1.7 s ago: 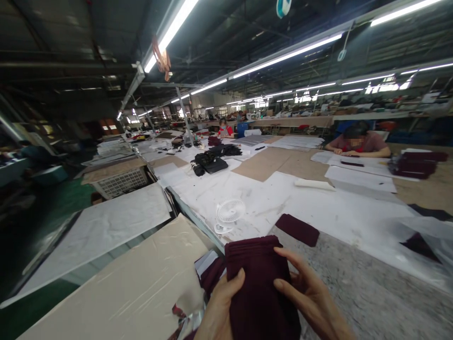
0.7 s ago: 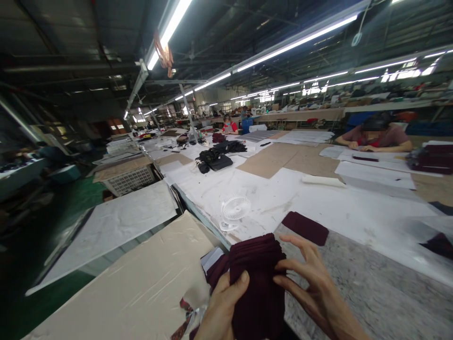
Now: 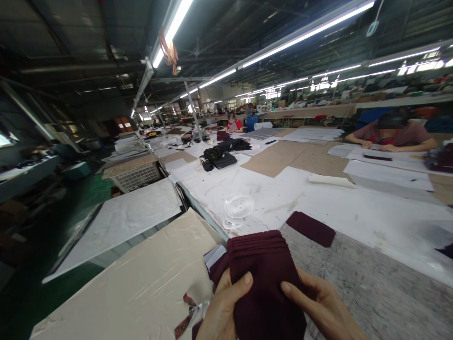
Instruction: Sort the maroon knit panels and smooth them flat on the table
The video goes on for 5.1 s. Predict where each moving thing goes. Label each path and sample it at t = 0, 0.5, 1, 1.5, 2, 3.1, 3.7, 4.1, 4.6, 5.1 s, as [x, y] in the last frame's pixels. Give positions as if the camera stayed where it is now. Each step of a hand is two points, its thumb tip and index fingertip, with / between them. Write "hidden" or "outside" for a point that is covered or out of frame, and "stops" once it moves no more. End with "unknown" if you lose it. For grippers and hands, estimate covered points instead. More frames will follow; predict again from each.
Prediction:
stack of maroon knit panels: [265, 287] [262, 286] [261, 288] [263, 288] [264, 289] [262, 292] [264, 291] [255, 288] [255, 292] [252, 289]
left hand: [252, 272]/[252, 253] [245, 265]/[251, 256] [245, 270]/[250, 258] [234, 254]/[257, 252] [236, 255]/[260, 253] [232, 253]/[261, 254] [251, 282]/[251, 259] [239, 267]/[246, 256] [240, 273]/[245, 259] [241, 277]/[242, 259]
right hand: [281, 282]/[266, 265] [281, 280]/[272, 266] [280, 276]/[271, 262] [271, 276]/[262, 263] [275, 281]/[264, 266] [269, 276]/[259, 272] [269, 272]/[261, 271] [272, 273]/[269, 263] [273, 276]/[270, 269] [267, 278]/[261, 283]

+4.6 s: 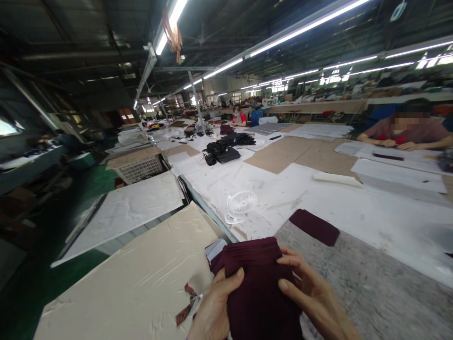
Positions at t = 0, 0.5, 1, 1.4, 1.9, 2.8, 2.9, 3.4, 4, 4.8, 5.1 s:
stack of maroon knit panels: [260, 291] [257, 288] [259, 298] [258, 296] [254, 290] [249, 286] [250, 286] [255, 296] [253, 295] [252, 284] [250, 283]
left hand: [244, 271]/[249, 257] [246, 275]/[247, 256] [249, 284]/[251, 266] [249, 285]/[250, 266] [240, 273]/[240, 260] [239, 272]/[240, 257] [239, 271]/[239, 258] [246, 285]/[248, 265] [243, 284]/[245, 266] [232, 264]/[236, 252] [216, 248]/[242, 246]
right hand: [279, 276]/[276, 268] [274, 278]/[266, 282] [272, 282]/[271, 263] [270, 279]/[269, 269] [269, 302]/[250, 292] [268, 281]/[253, 273] [267, 283]/[254, 277] [275, 276]/[272, 261] [274, 279]/[268, 261] unknown

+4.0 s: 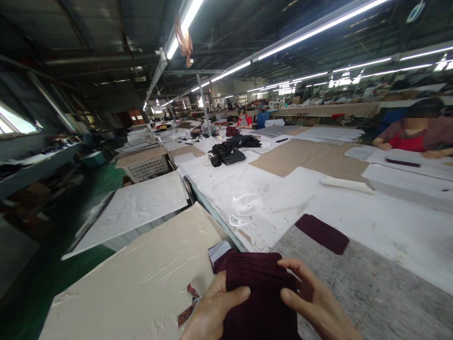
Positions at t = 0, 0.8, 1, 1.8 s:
stack of maroon knit panels: [260, 300] [258, 288] stops
left hand: [249, 289]/[251, 270] [238, 267]/[242, 255] [223, 249]/[248, 249] [246, 285]/[245, 261]

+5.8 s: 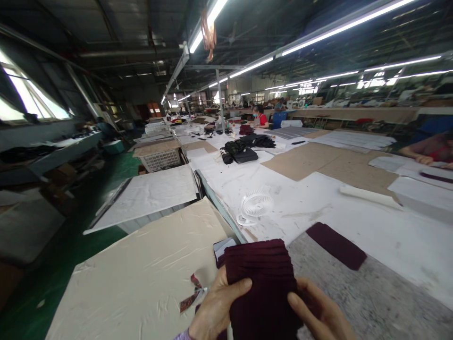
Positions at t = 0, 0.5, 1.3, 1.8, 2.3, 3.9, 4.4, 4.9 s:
stack of maroon knit panels: [262, 293] [264, 307] [264, 310] [258, 317] [257, 317] [264, 292] [266, 291] [270, 287]
left hand: [253, 284]/[252, 263] [256, 295]/[260, 269] [254, 302]/[261, 275] [249, 302]/[258, 280] [247, 300]/[254, 279] [253, 278]/[253, 261] [227, 252]/[249, 249] [231, 264]/[252, 261]
right hand: [288, 290]/[275, 279] [297, 271]/[289, 256] [292, 278]/[286, 270] [283, 281]/[287, 298] [279, 283]/[279, 283] [276, 282]/[270, 271] [279, 282]/[271, 264] unknown

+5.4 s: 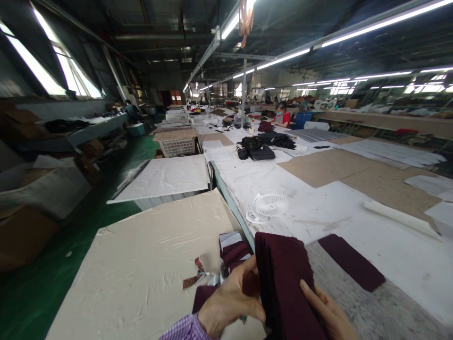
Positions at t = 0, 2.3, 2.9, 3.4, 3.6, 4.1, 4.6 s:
stack of maroon knit panels: [287, 288] [277, 282] [275, 285] [274, 288] [275, 288] [277, 292] [270, 289]
left hand: [267, 313]/[276, 254] [257, 257]/[262, 247] [242, 253]/[264, 255] [262, 270]/[262, 256] [260, 269]/[260, 257] [263, 279]/[264, 261] [258, 271]/[258, 259]

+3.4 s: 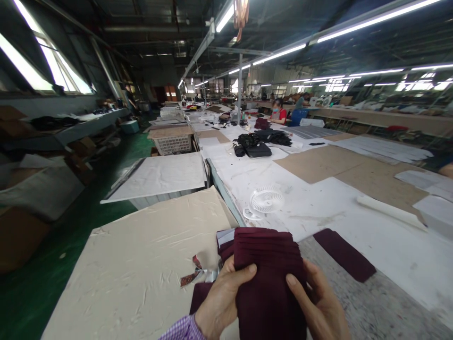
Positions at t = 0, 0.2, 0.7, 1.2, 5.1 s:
stack of maroon knit panels: [270, 284] [271, 285] [273, 289] [266, 286] [301, 307]
left hand: [258, 267]/[258, 253] [256, 266]/[256, 254] [260, 276]/[260, 258] [254, 268]/[254, 256] [246, 317]/[245, 304]

